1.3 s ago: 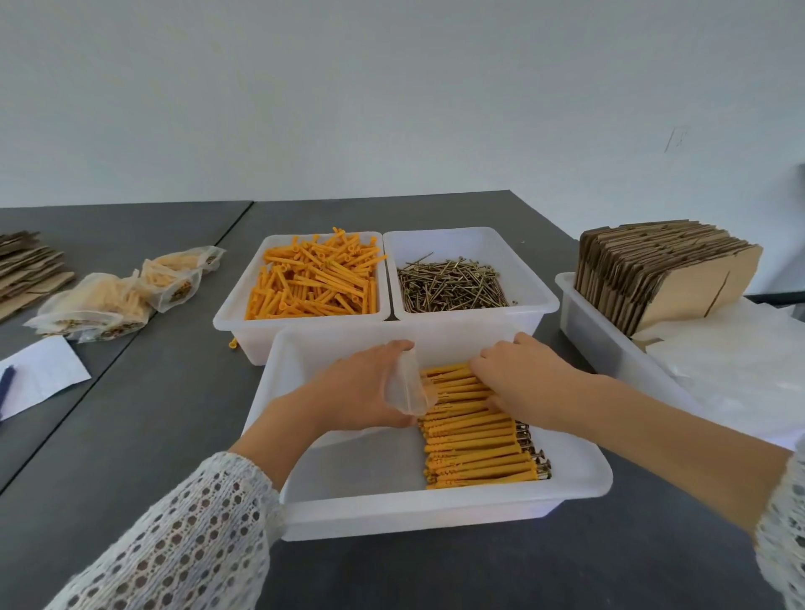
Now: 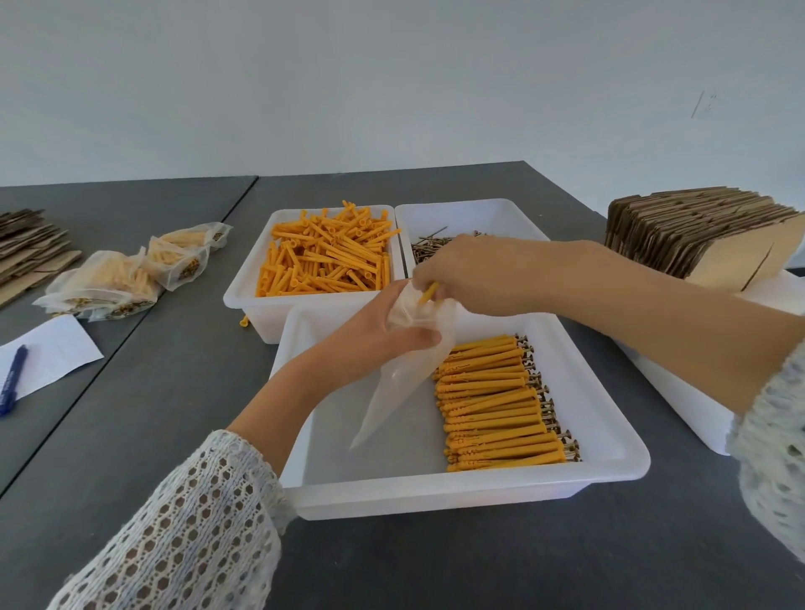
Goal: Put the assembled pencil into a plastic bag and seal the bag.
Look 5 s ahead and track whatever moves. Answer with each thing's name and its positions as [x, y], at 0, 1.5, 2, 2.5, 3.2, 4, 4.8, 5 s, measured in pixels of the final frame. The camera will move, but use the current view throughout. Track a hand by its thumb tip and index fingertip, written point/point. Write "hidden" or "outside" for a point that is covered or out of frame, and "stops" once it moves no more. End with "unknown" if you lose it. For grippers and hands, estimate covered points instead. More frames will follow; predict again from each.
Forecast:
small clear zip bag: [402, 358] [397, 368] [399, 372] [399, 371] [394, 377] [391, 396] [388, 387] [388, 386]
small bunch of yellow pencils: [428, 296] [405, 400] [414, 407] hidden hidden hidden hidden hidden
small bunch of yellow pencils: hidden [476, 348] [467, 280] hidden hidden hidden hidden hidden
left hand: [439, 336]/[435, 287] [427, 306]/[444, 322] [424, 306]/[452, 329] [424, 304]/[444, 304] [426, 316]/[441, 326] [433, 330]/[447, 355] [430, 333]/[447, 344] [431, 333]/[448, 344]
right hand: [443, 280]/[417, 295] [509, 347]/[493, 343] [490, 260]/[487, 283] [499, 304]/[480, 321] [489, 371]/[502, 361] [510, 343]/[494, 343] [491, 318]/[480, 327] [485, 358]/[480, 336]

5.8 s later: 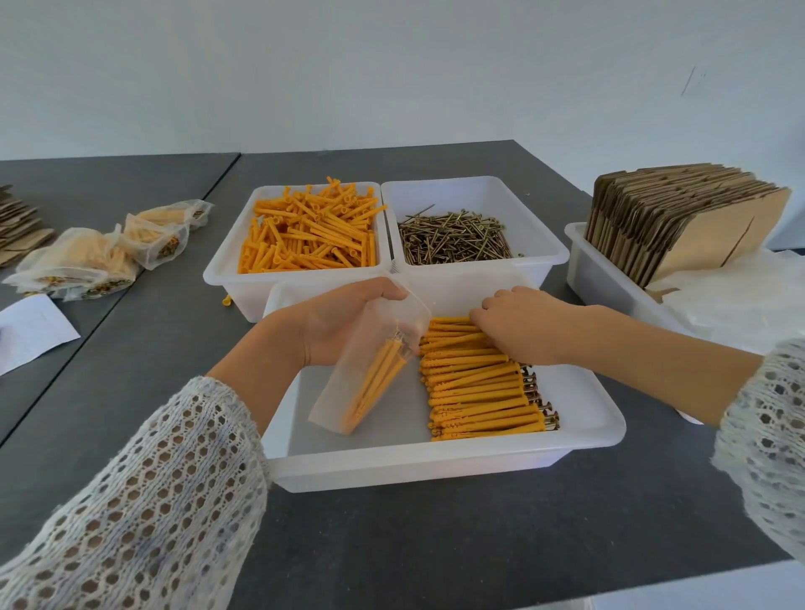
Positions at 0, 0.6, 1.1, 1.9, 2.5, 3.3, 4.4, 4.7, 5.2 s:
small bunch of yellow pencils: [459, 322] [435, 289] hidden hidden hidden hidden hidden hidden hidden
small bunch of yellow pencils: hidden hidden [457, 321] [448, 264] hidden hidden hidden hidden hidden
small bunch of yellow pencils: hidden hidden hidden hidden hidden [456, 326] [466, 283] hidden hidden
left hand: [409, 298]/[422, 317] [418, 308]/[433, 321] [411, 303]/[433, 304] [410, 300]/[425, 308] [412, 307]/[430, 308] [408, 305]/[422, 311] [409, 303]/[425, 306] stops
right hand: [487, 336]/[477, 327] [448, 270]/[452, 283] [473, 321]/[471, 316] [486, 255]/[481, 271] [464, 281]/[440, 291] [468, 339]/[475, 329] [500, 258]/[483, 273] [427, 272]/[418, 293] [476, 332]/[474, 339]

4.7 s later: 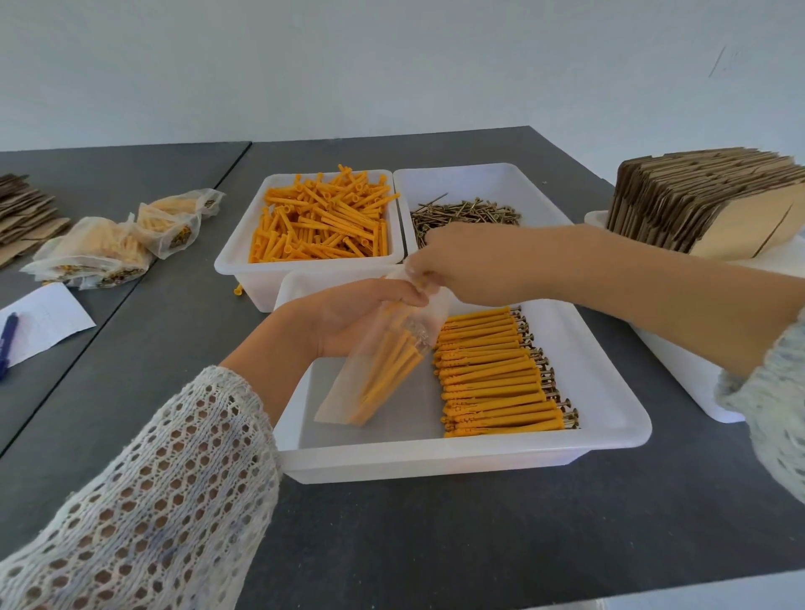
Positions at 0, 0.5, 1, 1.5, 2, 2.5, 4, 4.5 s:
small bunch of yellow pencils: hidden hidden [475, 342] [477, 264] hidden hidden hidden hidden
right hand: [441, 263]/[432, 284] [492, 324]/[489, 332] [499, 368]/[494, 360] [519, 240]/[510, 256] [482, 264]/[465, 278] [496, 357]/[492, 349] [491, 311]/[491, 318] [509, 398]/[502, 383]

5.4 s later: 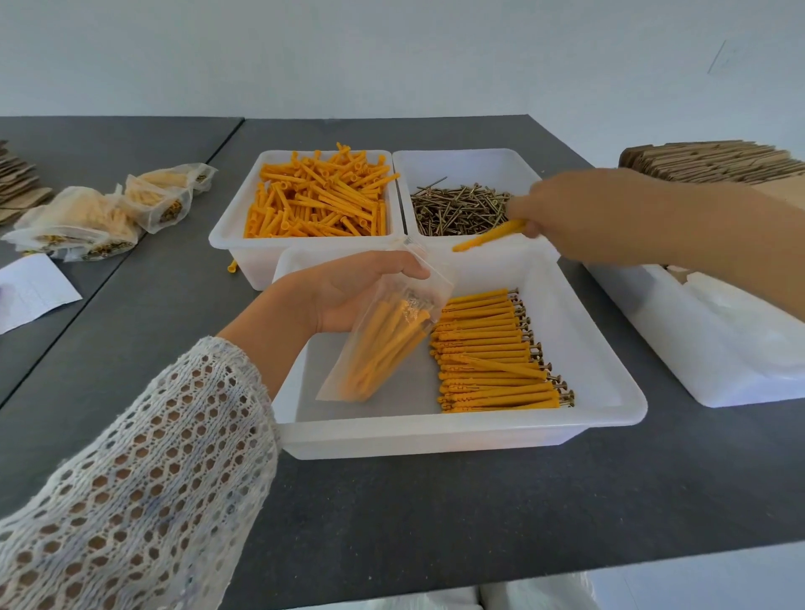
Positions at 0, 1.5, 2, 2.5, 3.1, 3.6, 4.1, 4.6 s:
small clear zip bag: [387, 328] [386, 328] [387, 325] [397, 311] [373, 317] [352, 314] [347, 319] [394, 284]
small bunch of yellow pencils: [493, 366] [494, 349] [476, 233] hidden hidden hidden hidden hidden
left hand: [426, 278]/[440, 269] [425, 271]/[447, 270] [425, 275]/[446, 269] [422, 271]/[449, 243] [374, 299]/[390, 244] [320, 286]/[313, 247] [306, 302]/[295, 295] [314, 228]/[333, 249]
right hand: [545, 219]/[532, 233] [500, 374]/[500, 363] [505, 213]/[508, 232] [454, 239]/[433, 252] [416, 271]/[418, 272] [405, 260]/[409, 237] [395, 274]/[407, 286] [475, 229]/[462, 243]

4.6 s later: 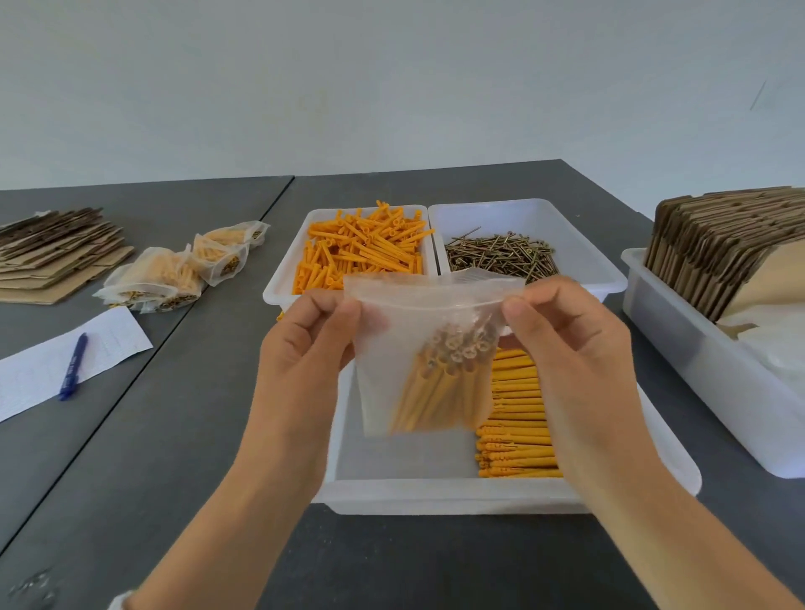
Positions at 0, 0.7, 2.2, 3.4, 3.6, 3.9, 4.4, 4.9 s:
small clear zip bag: [430, 353] [448, 397] [426, 398] [423, 397] [426, 404] [423, 404] [423, 400] [447, 339]
left hand: [358, 304]/[375, 323] [400, 354]/[399, 362] [398, 354]/[396, 353] [397, 351]/[398, 363] [393, 354]/[395, 368] [376, 352]/[381, 366] [377, 343]/[379, 354] [498, 369]/[469, 313]
right hand: [506, 301]/[494, 315] [507, 346]/[503, 358] [434, 354]/[433, 356] [415, 355]/[427, 359] [457, 365]/[464, 366] [481, 369]/[486, 370] [478, 358]/[501, 364] [518, 278]/[520, 315]

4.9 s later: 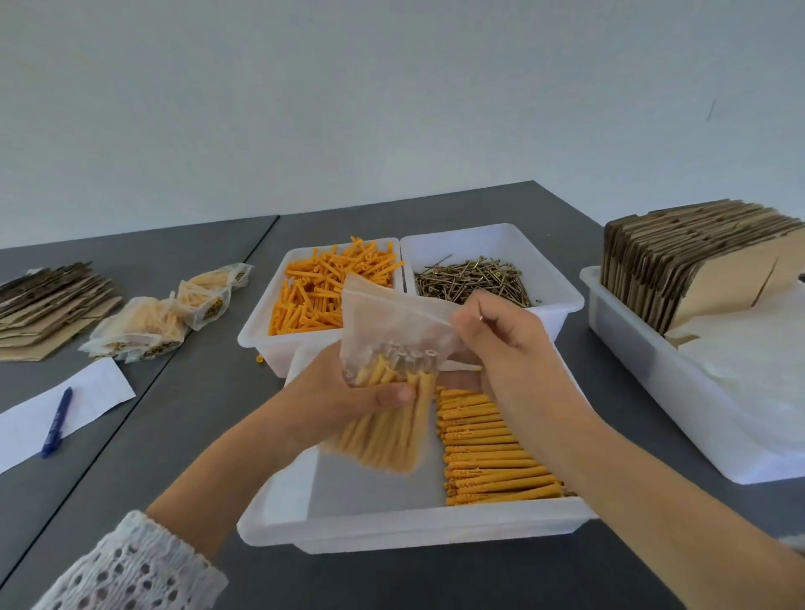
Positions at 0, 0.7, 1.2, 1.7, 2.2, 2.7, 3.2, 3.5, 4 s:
small clear zip bag: [394, 374] [469, 294] [493, 286] [487, 284] [481, 282] stops
empty clear zip bag: hidden [783, 360] [783, 360] [786, 368] [617, 289] [450, 371] [437, 345] [439, 337] [408, 422]
left hand: [432, 401]/[419, 345] [487, 278]/[463, 285] [511, 258]/[489, 248] [597, 291]/[610, 289] [539, 229]/[640, 324] [474, 337]/[470, 369] [458, 360]/[441, 369] unknown
right hand: [456, 311]/[461, 346] outside/[798, 321] [755, 373]/[744, 340] [734, 356]/[718, 325] [672, 363]/[588, 310] [471, 336]/[489, 270] [455, 316]/[464, 315] [454, 313]/[474, 318] [430, 372]/[449, 376]

